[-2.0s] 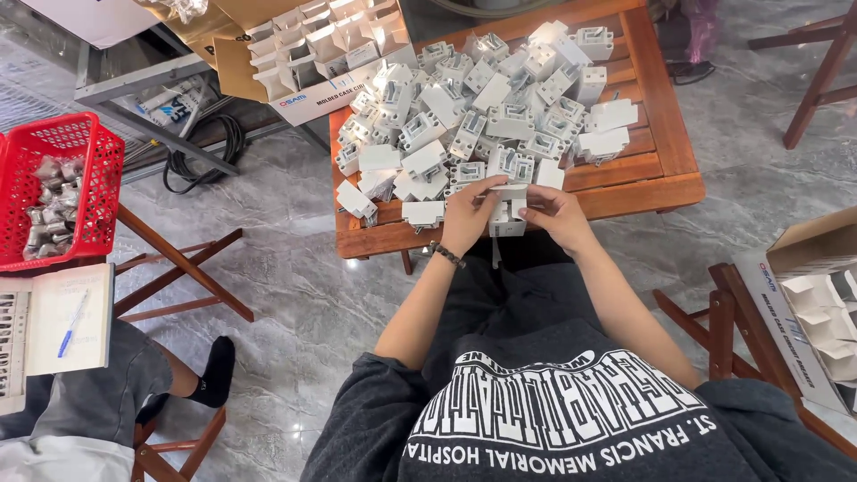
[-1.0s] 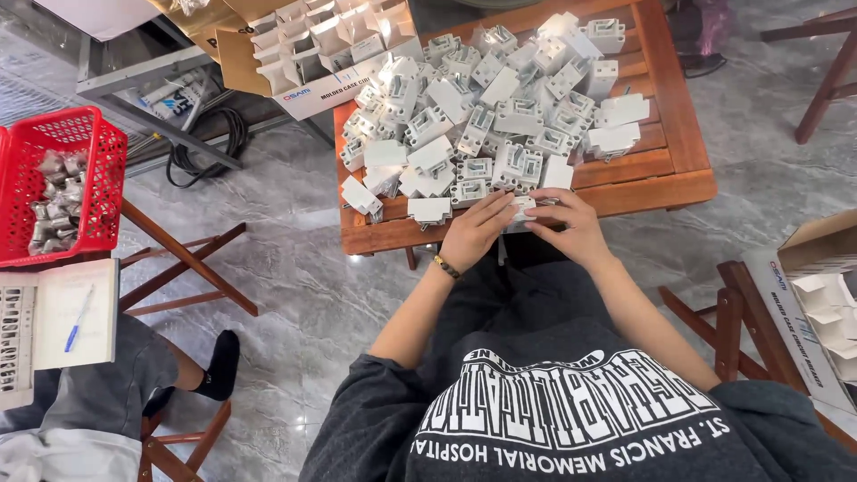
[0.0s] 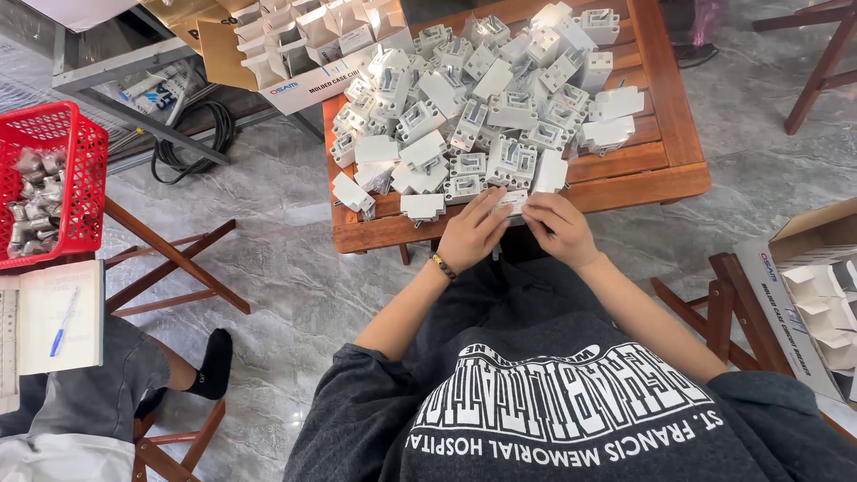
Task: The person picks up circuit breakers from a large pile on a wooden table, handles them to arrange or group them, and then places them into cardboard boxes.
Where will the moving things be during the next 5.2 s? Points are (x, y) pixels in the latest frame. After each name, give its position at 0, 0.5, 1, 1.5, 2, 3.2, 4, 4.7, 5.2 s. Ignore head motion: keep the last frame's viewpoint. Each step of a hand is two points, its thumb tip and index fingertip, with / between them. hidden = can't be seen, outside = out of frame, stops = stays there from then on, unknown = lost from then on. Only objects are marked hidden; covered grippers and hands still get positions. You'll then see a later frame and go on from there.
small white cardboard box: (513, 205) (511, 207) (359, 79) (313, 29) (323, 31) (326, 54) stops
small white cardboard box: hidden hidden (391, 22) (391, 22) (391, 22) (377, 27) (505, 146) (616, 162) (600, 153)
left hand: (507, 219)/(512, 206) (506, 217)/(511, 204) (352, 105)/(333, 67) (304, 46)/(296, 13) (307, 32)/(314, 0) (378, 23)/(385, 21) (482, 169)/(475, 143) (513, 236)/(515, 196) (439, 227)/(441, 207)
right hand: (523, 212)/(522, 206) (514, 220)/(519, 211) (554, 244)/(564, 224) (522, 258)/(521, 246) (520, 253)/(518, 247) (519, 251)/(516, 248) (526, 235)/(548, 195) (619, 181)/(637, 153) (606, 176)/(628, 141)

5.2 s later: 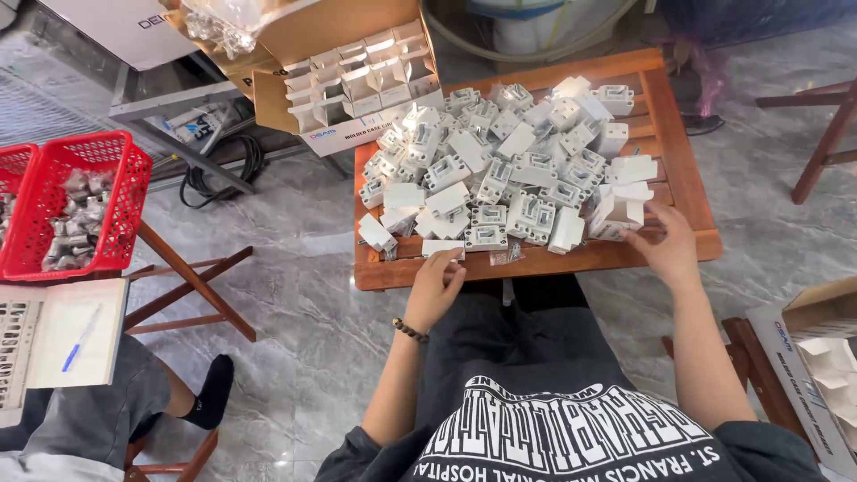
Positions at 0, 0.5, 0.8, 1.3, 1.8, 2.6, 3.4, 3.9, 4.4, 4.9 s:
white circuit breaker: (447, 199) (453, 199) (455, 201) (466, 215) (501, 246) (523, 231) (532, 235) (531, 223) (534, 222) (543, 228)
left hand: (462, 268)/(464, 249) (442, 216)/(442, 192) (458, 217)/(445, 196) (461, 223)/(446, 190) (497, 225)/(501, 204) (525, 256)/(512, 221) (533, 252)/(517, 228) (524, 240)/(508, 212) (527, 241)/(513, 211) (539, 249)/(528, 220)
right hand: (622, 232)/(643, 202) (654, 251)/(691, 226) (662, 251)/(692, 231) (579, 240)/(578, 228) (532, 235)/(497, 231) (558, 226)/(549, 188) (543, 232)/(544, 200) (515, 245)/(548, 202) (523, 246)/(558, 215) (545, 222)/(559, 197)

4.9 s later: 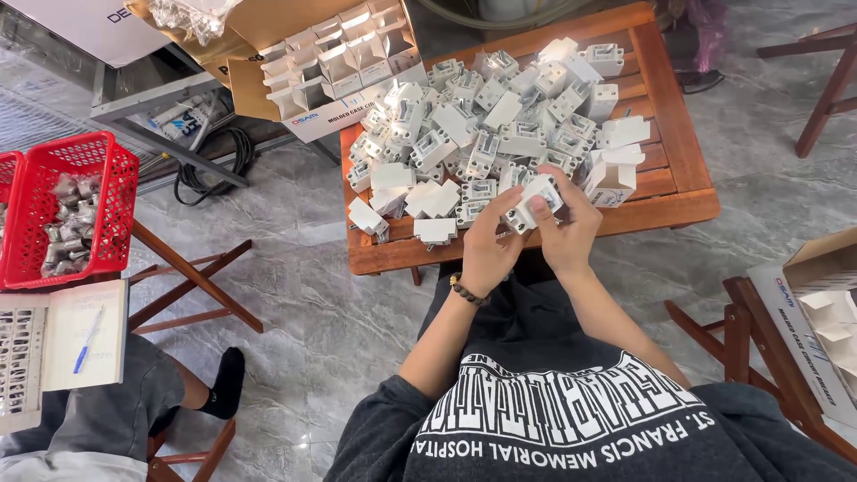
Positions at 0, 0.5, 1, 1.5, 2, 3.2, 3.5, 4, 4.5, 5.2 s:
left hand: (528, 224)/(515, 195) (514, 210)/(498, 184) (526, 222)/(499, 194) (535, 231)/(498, 165) (540, 221)/(507, 164) (533, 236)/(525, 189) (536, 225)/(531, 212) (506, 196)/(523, 167) (501, 201)/(500, 165) (507, 224)/(487, 193)
right hand: (532, 196)/(545, 169) (506, 212)/(533, 169) (515, 216)/(549, 150) (522, 234)/(537, 160) (544, 196)/(522, 162) (551, 204)/(532, 175) (547, 205)/(530, 177) (559, 212)/(532, 189) (544, 213)/(563, 178) (540, 211)/(546, 164)

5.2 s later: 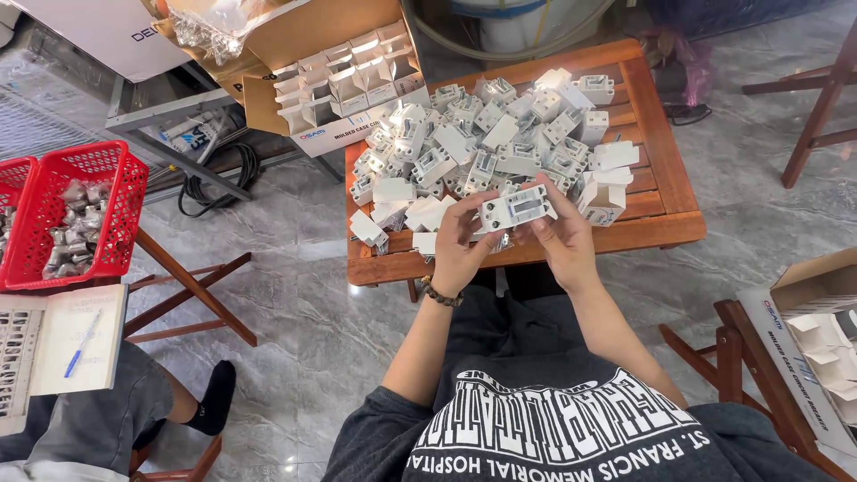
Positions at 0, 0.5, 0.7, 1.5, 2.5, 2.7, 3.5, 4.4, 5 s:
white circuit breaker: (516, 209) (507, 214) (506, 218) (500, 218) (505, 213) (502, 212) (495, 209) (500, 219) (508, 213)
right hand: (535, 219)/(541, 175) (537, 220)/(518, 187) (534, 226)/(508, 195) (525, 219)/(516, 195) (540, 205)/(504, 198) (535, 209)/(504, 200) (515, 219)/(490, 218) (531, 210)/(522, 199) (547, 204)/(535, 204)

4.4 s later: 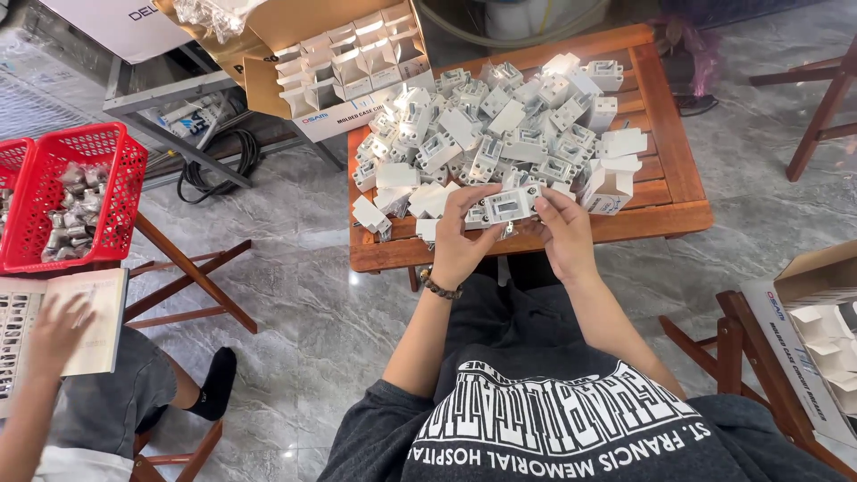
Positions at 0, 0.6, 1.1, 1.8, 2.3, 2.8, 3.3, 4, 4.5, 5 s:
small white cardboard box: (608, 187) (608, 187) (607, 184) (527, 225) (531, 249) (515, 240) (514, 232) stops
white circuit breaker: (506, 206) (514, 201) (497, 191) (478, 199) (526, 234) (506, 226) (505, 226) (507, 232) (507, 233) hidden
left hand: (503, 218)/(488, 189) (509, 221)/(492, 188) (490, 212)/(471, 184) (457, 209)/(462, 187) (512, 246)/(507, 222) (494, 239)/(482, 216) (503, 239)/(497, 212) (507, 248)/(505, 227) (484, 230)/(486, 219) (498, 228)/(506, 217)
right hand: (538, 198)/(528, 187) (554, 192)/(541, 192) (605, 185)/(640, 164) (521, 227)/(540, 211) (508, 238)/(532, 223) (542, 231)/(533, 232) (539, 231)/(521, 203) (534, 229)/(524, 203) (540, 222)/(532, 212) (519, 231)/(520, 213)

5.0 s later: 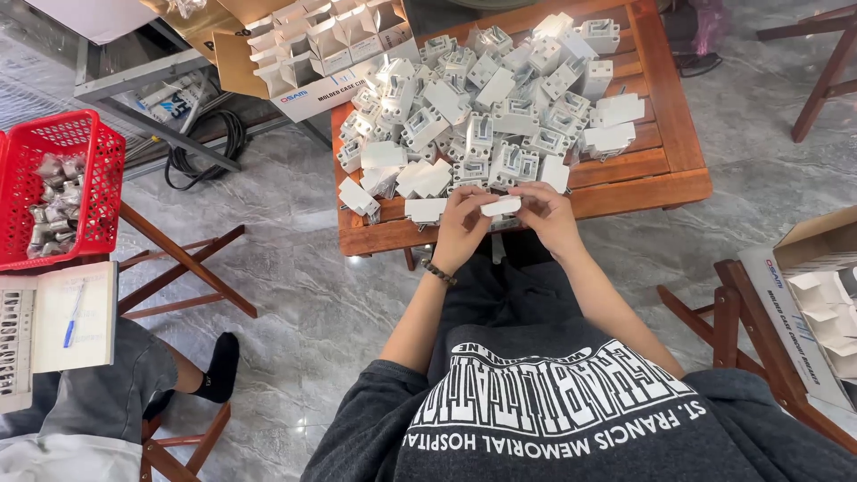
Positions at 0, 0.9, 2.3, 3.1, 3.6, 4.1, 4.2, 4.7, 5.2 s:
small white cardboard box: (501, 212) (500, 205) (515, 210) (516, 212) (511, 195) (511, 207) stops
small clear bag of screws: hidden hidden (471, 211) (476, 211) (450, 182) (469, 150) (482, 158) (514, 172) (504, 173)
left hand: (488, 206)/(496, 194) (483, 189)/(482, 170) (482, 218)/(479, 216) (488, 224)/(482, 219) (466, 182)/(450, 194) (459, 138)/(465, 149) (472, 139)/(477, 150) (501, 180)/(499, 158) (498, 179)/(497, 163)
right hand: (510, 209)/(511, 189) (503, 217)/(517, 182) (551, 208)/(551, 191) (554, 206)/(552, 191) (546, 202)/(545, 189) (533, 178)/(533, 161) (515, 178)/(511, 162) (518, 186)/(526, 184) (514, 186)/(523, 178)

